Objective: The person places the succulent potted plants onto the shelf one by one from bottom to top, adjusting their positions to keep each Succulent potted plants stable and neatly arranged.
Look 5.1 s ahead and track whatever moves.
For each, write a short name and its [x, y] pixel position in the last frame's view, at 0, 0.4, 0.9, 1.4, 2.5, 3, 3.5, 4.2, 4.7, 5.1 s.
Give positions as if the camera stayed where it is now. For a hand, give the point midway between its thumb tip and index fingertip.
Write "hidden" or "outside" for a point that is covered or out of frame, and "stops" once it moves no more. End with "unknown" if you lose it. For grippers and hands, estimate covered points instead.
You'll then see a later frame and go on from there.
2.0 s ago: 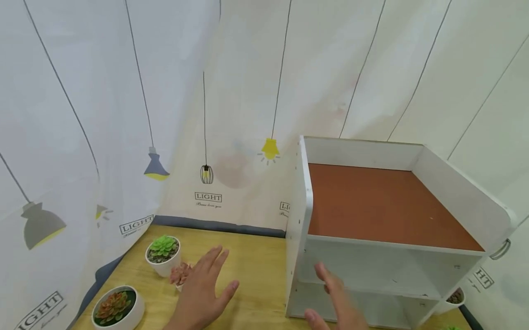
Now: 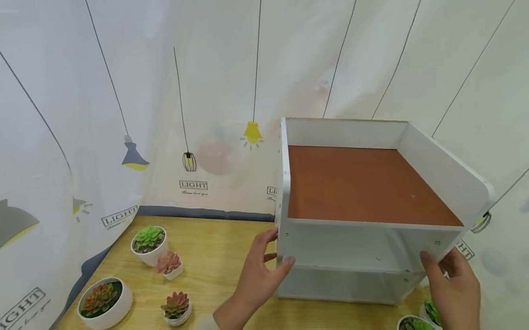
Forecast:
white shelf with brown top: [369, 211] [370, 211] [370, 210] [370, 211] [344, 211] [331, 210] [322, 209] [313, 210] [312, 210] [309, 210]
left hand: [288, 238] [286, 238] [285, 238] [285, 239] [265, 241] [254, 239] [246, 239] [241, 239] stops
right hand: [426, 237] [425, 240] [418, 251] [418, 252] [399, 253] [386, 251] [377, 249] [371, 250] stops

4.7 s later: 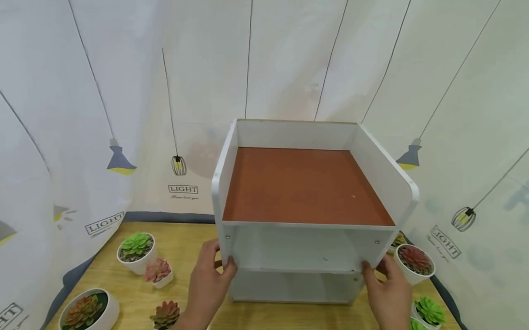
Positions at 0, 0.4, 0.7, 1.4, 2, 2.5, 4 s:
right hand: [364, 251] [362, 250] [359, 249] [360, 249] [360, 251] [367, 256] [425, 282]

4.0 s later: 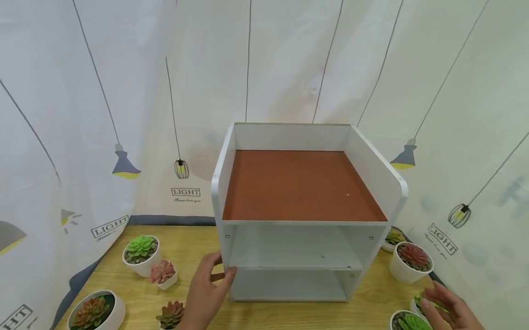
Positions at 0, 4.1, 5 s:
green succulent in white pot with pebbles: [410, 322] [352, 307] [316, 303]
right hand: [424, 278] [360, 293] [322, 288]

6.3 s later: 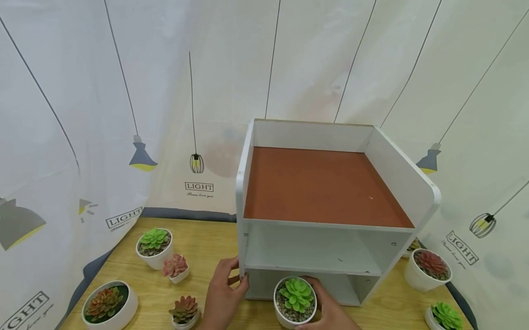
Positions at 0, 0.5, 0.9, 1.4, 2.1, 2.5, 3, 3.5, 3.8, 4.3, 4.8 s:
green succulent in white pot with pebbles: [295, 302] [287, 296] [282, 296] [277, 294] [275, 295] [273, 292] [271, 289] [270, 287] [270, 286] [269, 283] [268, 281]
right hand: [295, 291] [289, 285] [284, 285] [278, 284] [278, 286] [278, 286] [276, 284] stops

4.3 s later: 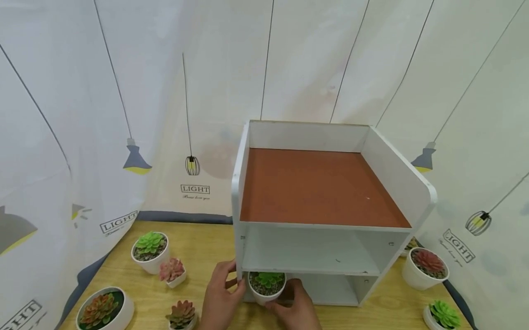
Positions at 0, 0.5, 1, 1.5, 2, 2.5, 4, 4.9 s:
right hand: [274, 288] [273, 285] [272, 286] [277, 289] [293, 290] [321, 282] [399, 274] [430, 280]

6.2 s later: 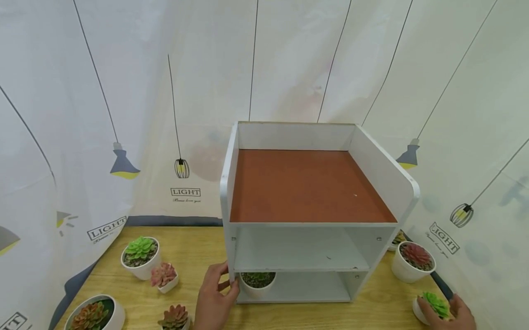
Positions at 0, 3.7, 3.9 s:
bright green succulent in small white pot: [431, 309] hidden [424, 296]

